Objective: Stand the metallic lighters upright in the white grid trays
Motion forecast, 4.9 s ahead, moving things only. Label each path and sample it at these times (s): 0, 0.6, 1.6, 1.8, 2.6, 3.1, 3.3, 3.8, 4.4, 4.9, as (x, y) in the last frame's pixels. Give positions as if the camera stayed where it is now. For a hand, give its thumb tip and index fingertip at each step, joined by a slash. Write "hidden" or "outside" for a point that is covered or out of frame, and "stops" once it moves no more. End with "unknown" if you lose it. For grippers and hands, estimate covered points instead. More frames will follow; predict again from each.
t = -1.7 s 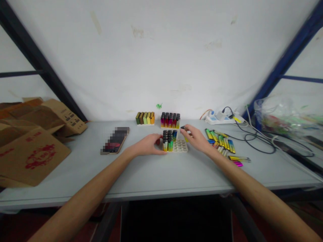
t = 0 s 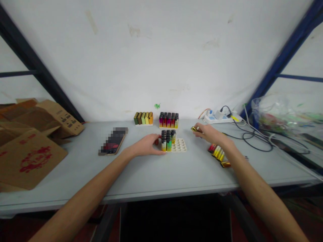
blue-gold metallic lighter: (195, 129) (189, 129) (188, 130) (189, 129) (176, 136) (175, 138) stops
green-gold metallic lighter: (207, 133) (207, 133) (207, 133) (207, 133) (207, 133) (207, 133) (207, 133) (203, 130) (191, 126) (190, 130)
right hand: (194, 134)/(194, 132) (185, 128)/(190, 131) (183, 130)/(189, 137) (181, 128)/(187, 135) (174, 137)/(179, 141) (173, 142)/(177, 142) (177, 137)/(180, 139) (203, 133)/(203, 129) (187, 128)/(186, 131) (183, 130)/(192, 136)

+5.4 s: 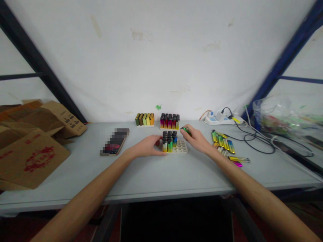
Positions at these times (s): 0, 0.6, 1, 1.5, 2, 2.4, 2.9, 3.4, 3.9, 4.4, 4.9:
green-gold metallic lighter: (187, 132) (177, 142) (175, 143) (175, 143) (176, 143) (176, 143) (176, 143) (176, 143) (176, 143) hidden hidden
silver-gold metallic lighter: (221, 141) (221, 141) (221, 141) (221, 141) (221, 139) (209, 123) (192, 126) (190, 132) (183, 133) (176, 144) (175, 146)
green-gold metallic lighter: (214, 136) (214, 136) (214, 136) (214, 136) (214, 136) (214, 136) (214, 136) (214, 136) (214, 136) (214, 136) (202, 134)
right hand: (181, 131)/(184, 136) (177, 139)/(180, 141) (176, 142)/(180, 144) (175, 143)/(183, 145) (215, 131)/(217, 129) (205, 125)/(206, 124) (190, 125)/(189, 125) (185, 132)/(192, 138) (180, 133)/(183, 136) (175, 145)/(181, 147) (193, 126)/(196, 131)

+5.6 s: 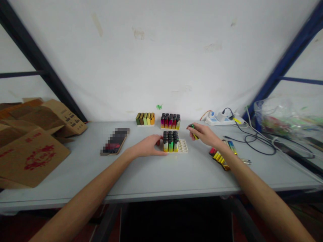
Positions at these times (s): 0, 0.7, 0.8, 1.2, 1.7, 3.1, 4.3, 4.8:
green-gold metallic lighter: (194, 132) (192, 131) (191, 131) (185, 133) (180, 137) stops
green-gold metallic lighter: (221, 143) (221, 143) (221, 143) (221, 143) (221, 143) (197, 133) (192, 130) (184, 136)
right hand: (189, 129)/(191, 134) (185, 131)/(192, 137) (184, 129)/(191, 136) (183, 130)/(182, 132) (179, 138)/(178, 136) (194, 126)/(193, 126) (184, 129)/(188, 135) (181, 133)/(185, 135)

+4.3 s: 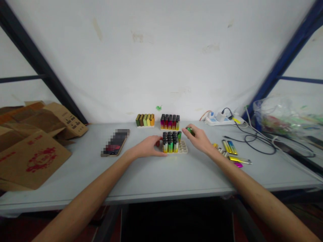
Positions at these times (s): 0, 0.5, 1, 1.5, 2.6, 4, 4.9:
green-gold metallic lighter: (191, 131) (184, 137) (180, 138) stops
blue-gold metallic lighter: (232, 147) (232, 147) (232, 147) hidden (233, 148) (206, 132) (198, 133)
red-gold metallic lighter: (213, 151) (213, 151) (213, 151) (213, 151) (213, 149) (190, 141) (190, 141)
gold metallic lighter: (240, 160) (240, 160) (240, 160) hidden (231, 164) (205, 144) hidden
right hand: (183, 130)/(188, 136) (181, 134)/(184, 135) (180, 140)/(181, 136) (194, 132)/(196, 131) (222, 165)/(220, 146) (200, 132)/(204, 133) unknown

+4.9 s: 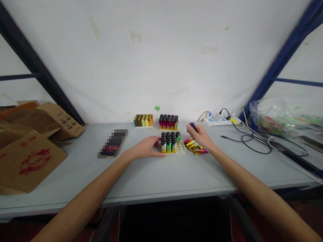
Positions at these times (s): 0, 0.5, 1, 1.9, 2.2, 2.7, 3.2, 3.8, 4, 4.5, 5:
blue-gold metallic lighter: (195, 133) (189, 134) (190, 132) (181, 138) (181, 138) (185, 136) (182, 137) (179, 138) stops

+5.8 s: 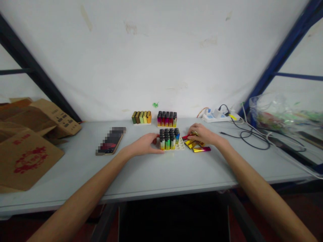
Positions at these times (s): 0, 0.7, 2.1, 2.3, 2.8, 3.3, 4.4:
red-gold metallic lighter: (187, 137) (187, 124) (178, 140) stops
silver-gold metallic lighter: (189, 142) (189, 142) (189, 142) (189, 142) (189, 142) (189, 129) (189, 129)
right hand: (188, 137)/(188, 136) (185, 125)/(184, 128) (178, 139)/(181, 142) (178, 139)/(181, 142) (188, 139)/(189, 139) (189, 128)/(190, 129) (184, 129)/(193, 135)

